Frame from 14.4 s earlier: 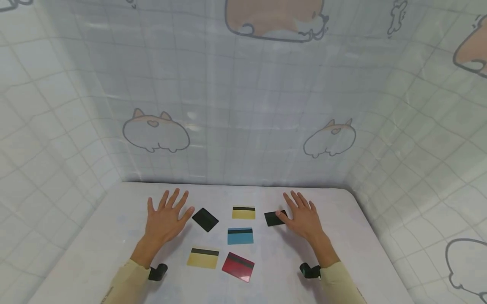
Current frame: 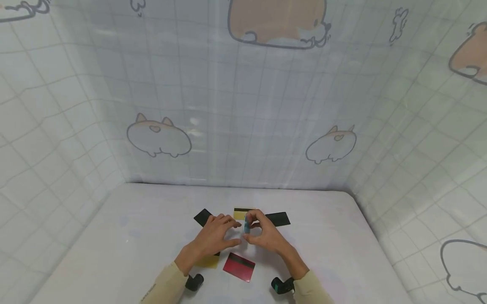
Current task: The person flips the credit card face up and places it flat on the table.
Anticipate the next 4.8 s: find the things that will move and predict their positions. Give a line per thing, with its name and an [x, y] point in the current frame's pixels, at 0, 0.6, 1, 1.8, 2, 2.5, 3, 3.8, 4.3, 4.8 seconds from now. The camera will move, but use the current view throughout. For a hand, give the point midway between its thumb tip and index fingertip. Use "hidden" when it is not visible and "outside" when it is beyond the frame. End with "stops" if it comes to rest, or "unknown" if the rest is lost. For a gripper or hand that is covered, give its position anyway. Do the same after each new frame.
blue card: [247, 225] [245, 226] [244, 230] [243, 235] [243, 235] [242, 238] [241, 239] [243, 238] [243, 240] [241, 246]
left hand: [233, 237] [229, 234] [229, 235] [231, 236] [231, 237] [230, 241] [229, 240] [226, 240] [224, 243] [222, 249]
right hand: [238, 229] [233, 230] [232, 233] [231, 238] [231, 239] [231, 243] [233, 243] [237, 242] [239, 244] [238, 249]

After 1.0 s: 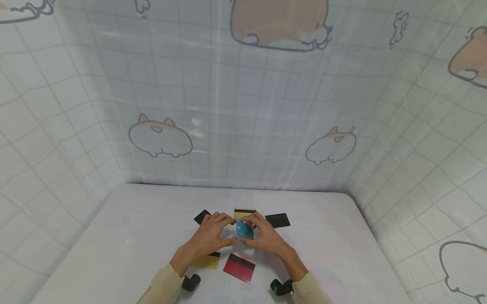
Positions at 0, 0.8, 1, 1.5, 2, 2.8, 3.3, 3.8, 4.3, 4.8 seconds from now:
blue card: [244, 230] [243, 234] [244, 235] [243, 238] [242, 238] [243, 237] [243, 239] [241, 245] stops
left hand: [230, 234] [231, 236] [232, 237] [231, 240] [229, 240] [227, 239] [225, 242] [223, 248] stops
right hand: [232, 233] [232, 238] [232, 238] [232, 242] [233, 242] [237, 241] [239, 243] [238, 248] stops

